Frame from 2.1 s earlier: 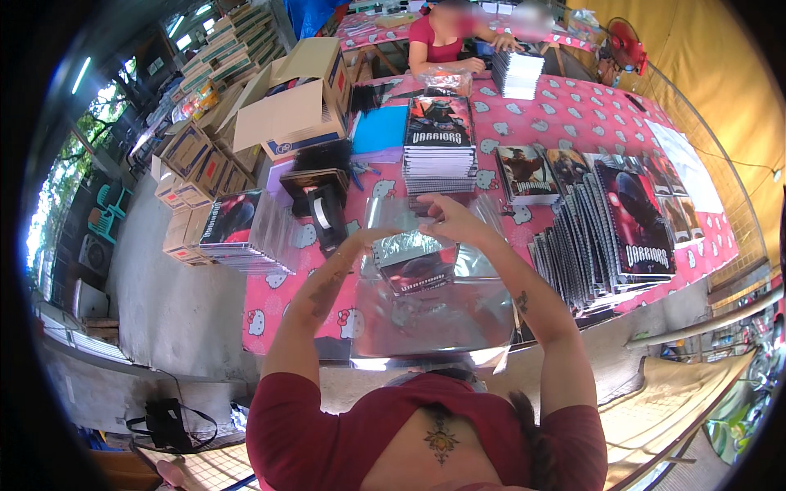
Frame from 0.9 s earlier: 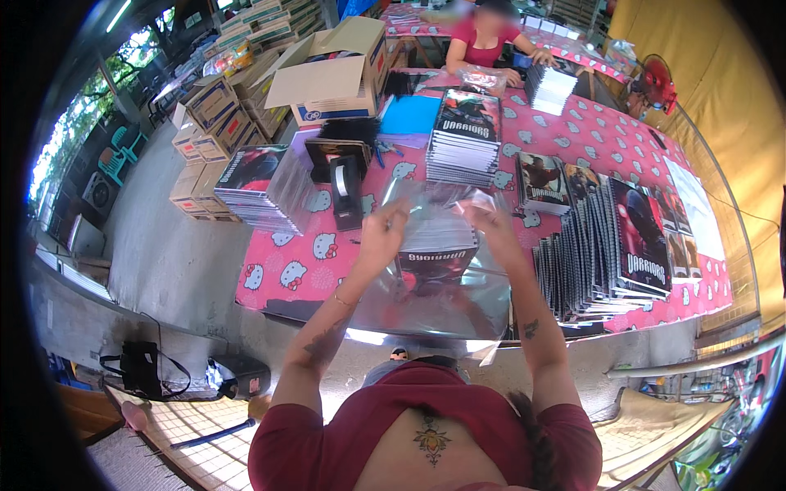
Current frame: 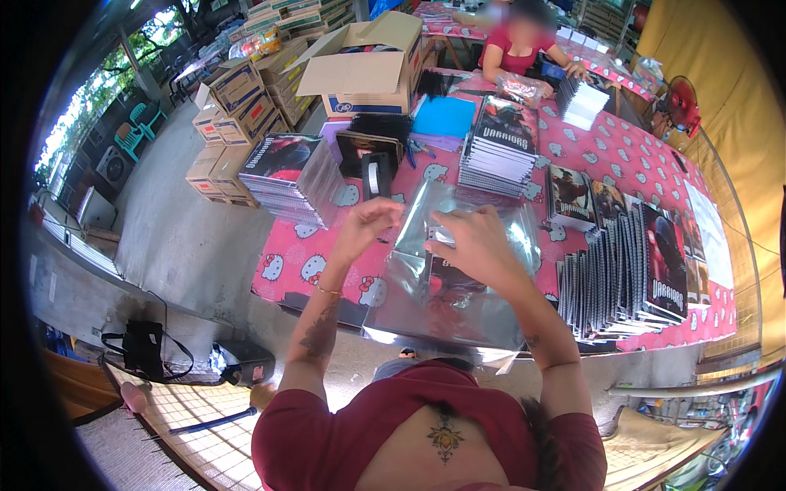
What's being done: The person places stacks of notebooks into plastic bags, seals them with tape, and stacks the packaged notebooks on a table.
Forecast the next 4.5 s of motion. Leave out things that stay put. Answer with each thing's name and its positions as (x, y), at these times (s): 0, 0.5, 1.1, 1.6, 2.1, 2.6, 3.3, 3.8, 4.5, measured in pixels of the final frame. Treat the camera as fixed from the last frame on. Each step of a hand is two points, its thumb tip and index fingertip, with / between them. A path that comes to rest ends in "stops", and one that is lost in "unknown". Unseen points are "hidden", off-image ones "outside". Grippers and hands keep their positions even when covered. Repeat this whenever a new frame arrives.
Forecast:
left hand: (394, 217)/(398, 209) (442, 215)/(447, 211) (476, 237)/(488, 217) (460, 211)/(465, 197) (448, 247)/(454, 229) (454, 252)/(454, 227) (374, 198)/(369, 195) (365, 220)/(365, 223) (425, 223)/(436, 208)
right hand: (430, 248)/(438, 221) (498, 199)/(500, 186) (474, 282)/(470, 254) (465, 215)/(471, 201) (482, 254)/(473, 215) (473, 251)/(480, 239) (478, 231)/(475, 213) (481, 231)/(478, 216) (489, 248)/(511, 204)

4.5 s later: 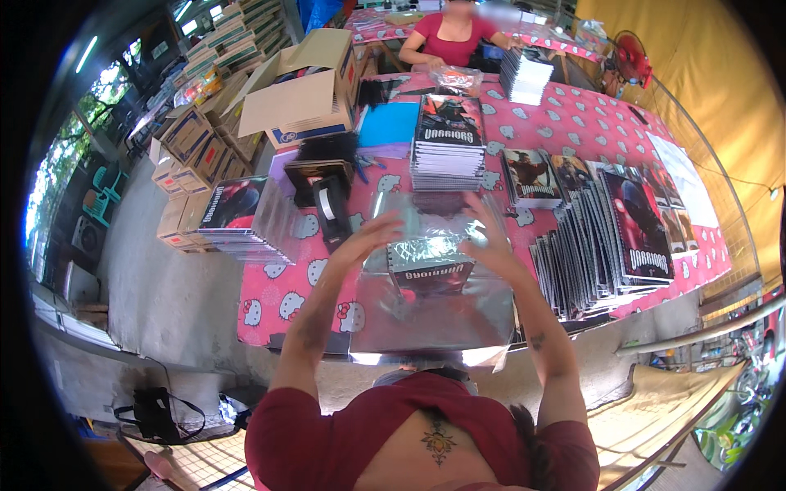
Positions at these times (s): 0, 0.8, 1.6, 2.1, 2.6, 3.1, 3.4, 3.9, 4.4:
plastic-wrapped stack of Warriors notebooks: (431, 261) (229, 189) stops
stack of Warriors spiral notebooks: (636, 226) (636, 226) (636, 220) (498, 285) (299, 292) (304, 294) (295, 294) (311, 290) (420, 277)
left hand: (386, 240)/(395, 221) (207, 192)/(201, 218) (607, 237)/(593, 231) (459, 328)/(462, 317) (306, 316)/(279, 296) (304, 317)/(280, 292) (325, 298)/(283, 262) (312, 307)/(287, 279) (395, 268)/(389, 271)
right hand: (454, 252)/(467, 203) (650, 205)/(662, 186) (657, 193)/(647, 191) (567, 204)/(525, 172) (312, 297)/(315, 250) (317, 304)/(318, 259) (319, 305)/(318, 262) (319, 306)/(316, 262) (464, 278)/(461, 282)

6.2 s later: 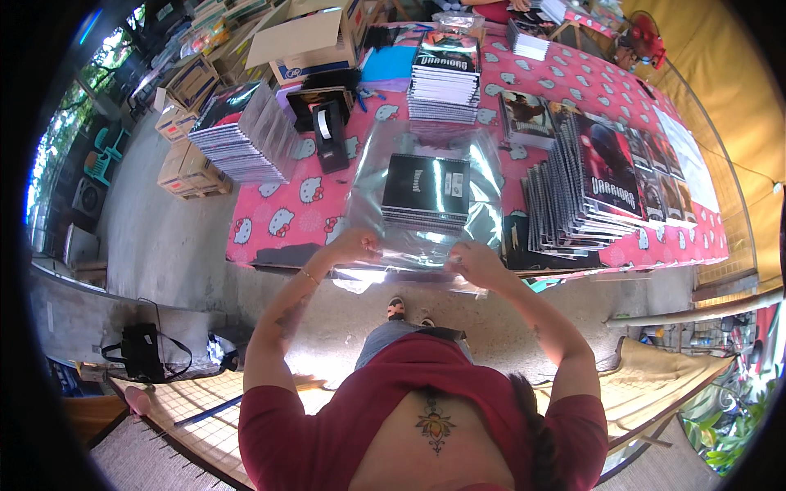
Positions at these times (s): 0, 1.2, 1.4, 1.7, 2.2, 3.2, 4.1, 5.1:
clear plastic wrapping sheet: (422, 209) (429, 189) (431, 188) (429, 186) (434, 189) (434, 184) (423, 180) (425, 186)
left hand: (375, 253)/(374, 248) (374, 183)/(378, 191) (367, 182)/(371, 189) (362, 169)/(363, 170) (432, 140)/(430, 139) (427, 152)/(429, 149) (421, 209)/(424, 198) (325, 156)/(321, 156)
right hand: (455, 263)/(454, 255) (475, 200)/(475, 204) (493, 196)/(498, 197) (402, 241)/(411, 210) (400, 238)/(407, 208) (398, 235)/(404, 205) (407, 177)/(409, 169) (432, 227)/(436, 204)

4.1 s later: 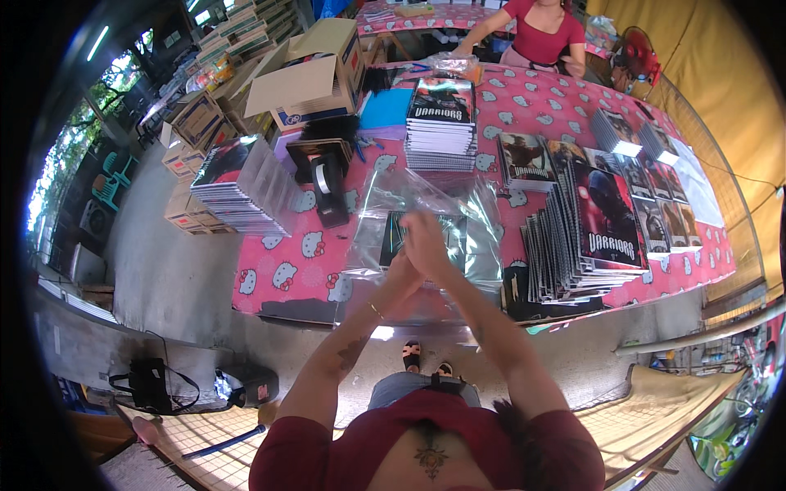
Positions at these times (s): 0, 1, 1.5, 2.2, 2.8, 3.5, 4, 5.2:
stack of Warriors spiral notebooks: (424, 242) (424, 242) (424, 242) (426, 244) (412, 231) (392, 227) (390, 228) (402, 236)
clear plastic wrapping sheet: (424, 233) (426, 238) (421, 241) (426, 244) (411, 222) (389, 221) (387, 222) (402, 225)
left hand: (422, 265)/(425, 253) (326, 210)/(322, 210) (325, 231)/(326, 231) (423, 265)/(404, 265) (373, 244)/(372, 224) (324, 207)/(324, 210) (331, 215)/(329, 212) (403, 178)/(390, 156)
right hand: (407, 234)/(408, 227) (433, 284)/(436, 260) (436, 284)/(437, 259) (434, 273)/(437, 250) (462, 175)/(448, 202) (365, 213)/(369, 193) (360, 218)/(367, 193) (417, 221)/(410, 197)

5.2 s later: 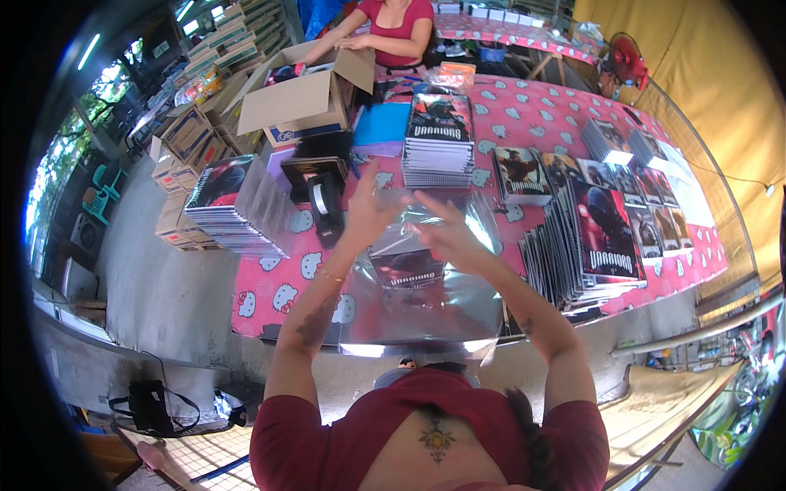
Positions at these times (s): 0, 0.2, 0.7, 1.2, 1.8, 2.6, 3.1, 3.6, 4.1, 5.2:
stack of Warriors spiral notebooks: (407, 255) (410, 254) (410, 255) (411, 258) (411, 253) (409, 254) (413, 252) (424, 239) (415, 261) (404, 275)
clear plastic wrapping sheet: (407, 245) (409, 245) (409, 246) (410, 250) (410, 248) (410, 247) (413, 249) (424, 239) (413, 252) (403, 269)
left hand: (407, 198)/(393, 175) (403, 209)/(394, 206) (391, 235)/(395, 217) (397, 242)/(393, 220) (325, 220)/(324, 224) (399, 225)/(392, 226) (424, 248)/(414, 199) (392, 261)/(382, 220) (387, 240)/(387, 224) (369, 248)/(374, 237)
right hand: (423, 241)/(414, 217) (421, 202)/(420, 191) (423, 241)/(415, 193) (420, 242)/(418, 226) (420, 223)/(419, 215) (419, 226)/(417, 212) (425, 242)/(432, 214) (447, 265)/(421, 255) (442, 252)/(442, 229) (385, 278)/(383, 248)

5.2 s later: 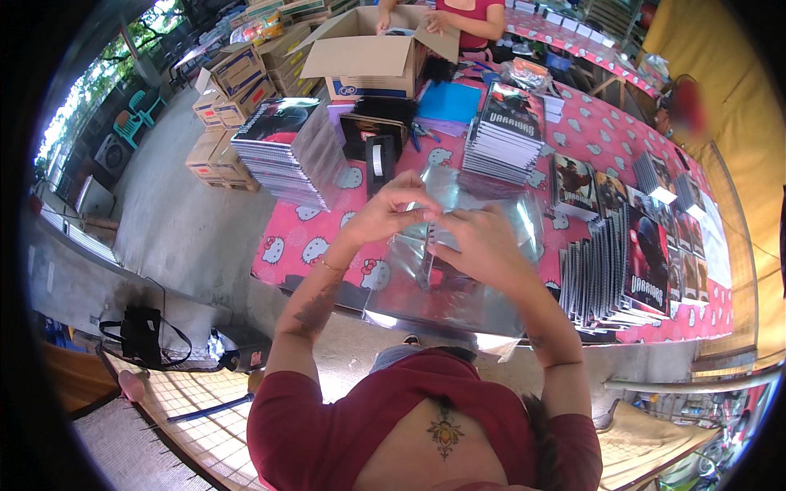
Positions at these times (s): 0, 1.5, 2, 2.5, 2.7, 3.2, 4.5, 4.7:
stack of Warriors spiral notebooks: (459, 255) (459, 258) (461, 257) (461, 250) (465, 249) (465, 249) (462, 255) (434, 216)
clear plastic wrapping sheet: (459, 249) (464, 249) (463, 251) (462, 243) (466, 243) (464, 243) (464, 253) (434, 216)
left hand: (428, 221)/(435, 211) (482, 227)/(488, 203) (458, 240)/(460, 228) (469, 213)/(467, 212) (399, 184)/(395, 183) (371, 203)/(371, 203) (445, 265)/(435, 228) (410, 236)/(390, 198)
right hand: (439, 254)/(444, 224) (494, 221)/(491, 180) (484, 246)/(484, 232) (484, 228)/(481, 205) (485, 229)/(484, 209) (484, 229)/(483, 209) (396, 299)/(404, 245) (401, 337)/(385, 292)

